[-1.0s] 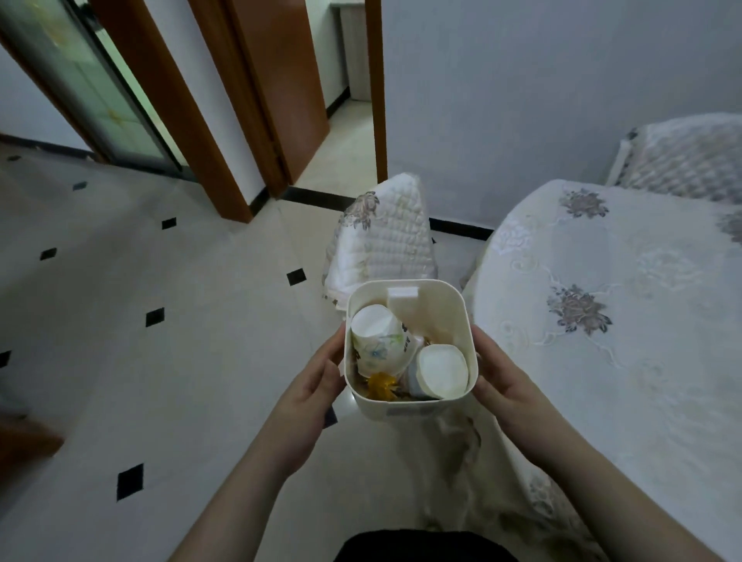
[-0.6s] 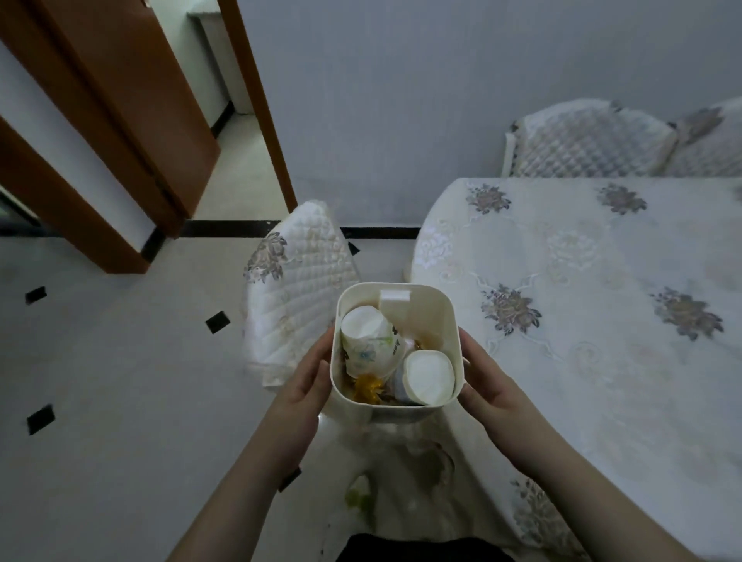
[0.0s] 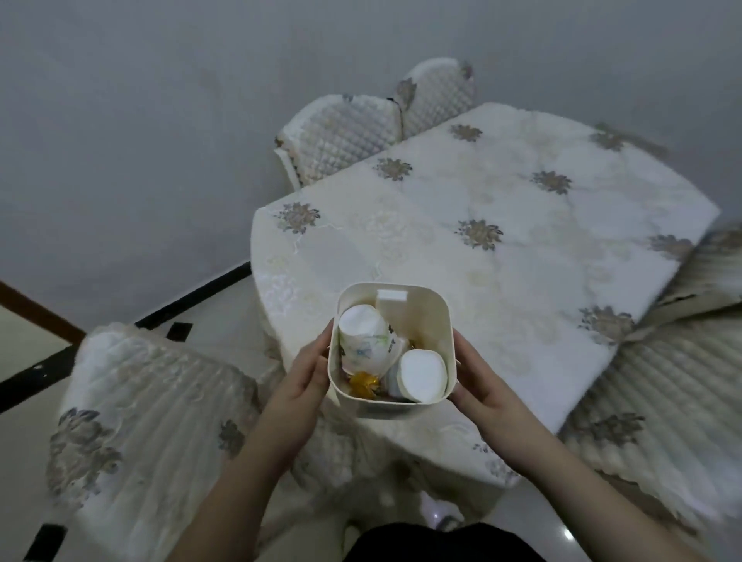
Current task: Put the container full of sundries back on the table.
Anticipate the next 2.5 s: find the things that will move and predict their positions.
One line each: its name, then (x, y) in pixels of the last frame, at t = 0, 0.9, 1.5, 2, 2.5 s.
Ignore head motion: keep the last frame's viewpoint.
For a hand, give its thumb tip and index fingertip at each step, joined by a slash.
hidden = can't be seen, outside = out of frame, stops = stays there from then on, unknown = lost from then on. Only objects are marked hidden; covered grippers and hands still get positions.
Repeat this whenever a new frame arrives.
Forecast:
cream plastic container of sundries: (392, 348) (562, 326) (536, 344) (500, 341) (491, 349)
left hand: (328, 353)/(335, 321) (521, 310)/(518, 294) (504, 319)/(511, 312) (467, 317)/(480, 310) (446, 312)/(463, 319)
right hand: (440, 379)/(446, 326) (599, 372)/(615, 332) (580, 383)/(582, 359) (543, 376)/(546, 352) (529, 383)/(525, 370)

